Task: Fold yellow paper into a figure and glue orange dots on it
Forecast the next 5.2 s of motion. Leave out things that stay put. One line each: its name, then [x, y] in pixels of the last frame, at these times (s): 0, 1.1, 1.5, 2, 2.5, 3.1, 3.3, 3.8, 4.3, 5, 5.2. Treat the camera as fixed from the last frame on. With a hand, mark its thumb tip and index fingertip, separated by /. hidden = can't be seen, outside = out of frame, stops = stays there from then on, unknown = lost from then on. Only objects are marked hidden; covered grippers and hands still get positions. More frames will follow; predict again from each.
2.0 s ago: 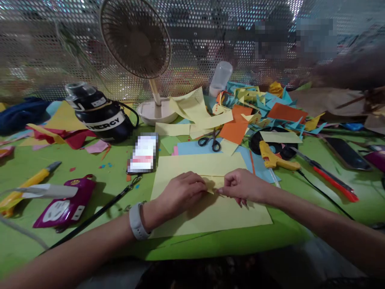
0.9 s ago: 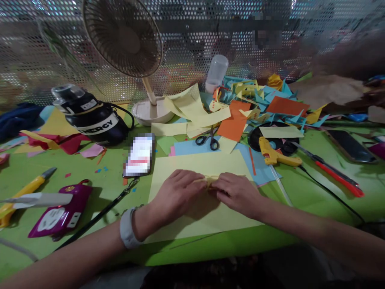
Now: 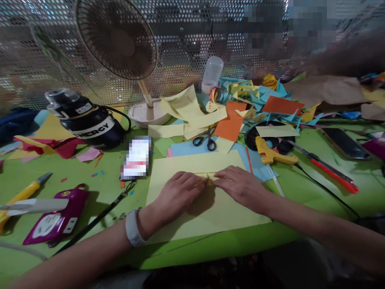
left hand: [200, 192]/[206, 185] [206, 204]/[209, 183] [207, 204]/[209, 184] [206, 205]/[210, 183] [208, 206]/[210, 184] [208, 205]/[210, 183] [208, 206]/[211, 183] stops
right hand: [220, 184]/[213, 184] [225, 182]/[213, 181] [224, 181]/[213, 181] [214, 175]/[221, 177] [216, 173]/[211, 174] [218, 174]/[215, 176] [216, 173]/[216, 176] [216, 177]/[212, 174] [220, 180]/[214, 178] [212, 182]/[220, 185] [209, 185]/[220, 186]

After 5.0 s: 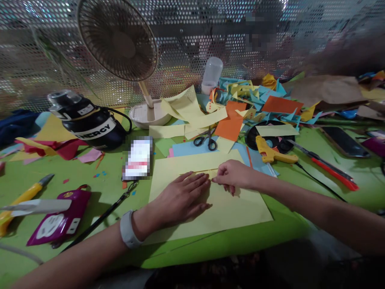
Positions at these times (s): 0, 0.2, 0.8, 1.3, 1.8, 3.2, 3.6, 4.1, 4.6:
folded yellow paper figure: [211, 175] [211, 175] [207, 178] [209, 175] [205, 178] [214, 168] [215, 167] [218, 160] [209, 173]
left hand: [208, 208]/[213, 184] [209, 208]/[212, 185] [201, 184]/[192, 198] [213, 183]/[201, 198] [196, 185]/[181, 199] [217, 163]/[216, 165] [215, 163]/[215, 167] [219, 166]/[214, 170] unknown
right hand: [213, 181]/[221, 184] [211, 184]/[221, 185] [213, 184]/[221, 186] [210, 186]/[221, 185] [212, 185]/[221, 185] [231, 169]/[218, 168] [232, 161]/[223, 164] [231, 163]/[221, 161] [223, 164]/[217, 166]

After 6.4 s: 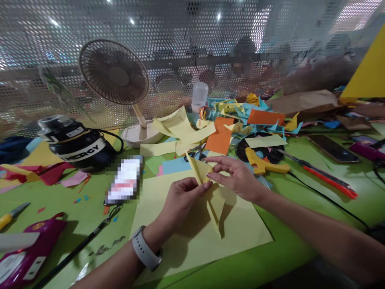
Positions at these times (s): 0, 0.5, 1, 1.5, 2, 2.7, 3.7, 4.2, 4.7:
folded yellow paper figure: [209, 190] [208, 190] [210, 191] [209, 194] [209, 192] [209, 190] [203, 183] stops
left hand: [211, 184]/[209, 188] [209, 183]/[208, 189] [212, 185]/[214, 186] [213, 188]/[215, 184] [209, 190]/[210, 176] [207, 186]/[203, 179] [202, 181]/[197, 174] [201, 180]/[196, 172] [201, 180]/[200, 172]
right hand: [208, 176]/[203, 160] [205, 176]/[212, 180] [209, 174]/[217, 182] [208, 176]/[215, 184] [207, 175]/[213, 182] [208, 172]/[216, 180] [205, 182]/[212, 179] [207, 181]/[203, 177] [210, 185]/[204, 181]

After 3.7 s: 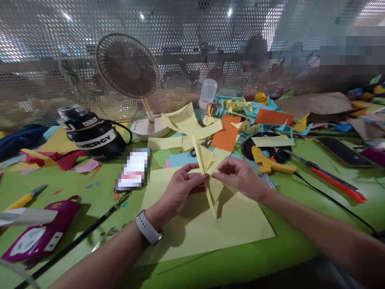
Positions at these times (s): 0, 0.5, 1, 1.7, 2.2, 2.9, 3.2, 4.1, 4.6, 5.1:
folded yellow paper figure: [209, 177] [206, 173] [206, 175] [206, 177] [205, 175] [206, 176] [207, 176] [211, 178] [206, 174] [195, 175]
left hand: [208, 175]/[203, 168] [207, 173]/[202, 166] [208, 174]/[207, 166] [210, 175]/[209, 173] [210, 174]/[201, 168] [211, 176]/[202, 167] [208, 174]/[203, 166] [210, 178]/[203, 169] [207, 172]/[199, 163] [193, 175]/[193, 168]
right hand: [212, 175]/[218, 174] [213, 174]/[209, 171] [216, 179]/[211, 175] [218, 184]/[212, 183] [214, 173]/[219, 180] [211, 180]/[218, 186] [213, 177]/[219, 183] [214, 180]/[217, 185] [217, 178]/[219, 181] [238, 153]/[235, 158]

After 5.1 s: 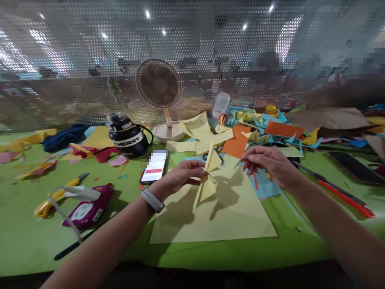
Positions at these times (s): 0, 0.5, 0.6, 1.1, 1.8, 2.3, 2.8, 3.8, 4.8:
folded yellow paper figure: [208, 174] [201, 185] [203, 192] [222, 165] [204, 164] [207, 166] [205, 166] [203, 166] [200, 164]
left hand: [207, 174]/[206, 169] [197, 187]/[203, 185] [201, 192]/[208, 190] [190, 141]/[186, 135] [208, 159]/[210, 165] [213, 166]/[214, 172] [210, 167]/[214, 170] [211, 170]/[212, 170] [215, 173]/[214, 176]
right hand: [246, 158]/[243, 163] [240, 172]/[239, 173] [232, 172]/[231, 174] [223, 168]/[225, 171] [219, 180]/[218, 181] [219, 184]/[211, 183] [219, 185]/[211, 183] [215, 177]/[218, 181] [215, 178]/[219, 183]

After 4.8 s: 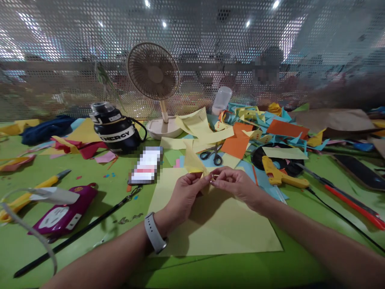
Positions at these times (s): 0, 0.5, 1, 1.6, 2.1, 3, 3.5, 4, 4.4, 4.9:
folded yellow paper figure: [197, 165] [208, 172] [212, 175] [212, 175] [199, 168] stops
left hand: [213, 176]/[212, 179] [221, 187]/[223, 192] [225, 191]/[227, 196] [224, 191]/[226, 196] [213, 177]/[211, 178] [212, 176]/[206, 181] [212, 175]/[206, 179] stops
right hand: [213, 182]/[218, 187] [216, 176]/[217, 179] [216, 176]/[221, 183] [215, 176]/[220, 182] [214, 178]/[216, 186] [211, 188]/[211, 190] [211, 190]/[211, 190] [209, 192]/[212, 197] [210, 190]/[213, 195] [211, 189]/[214, 194]

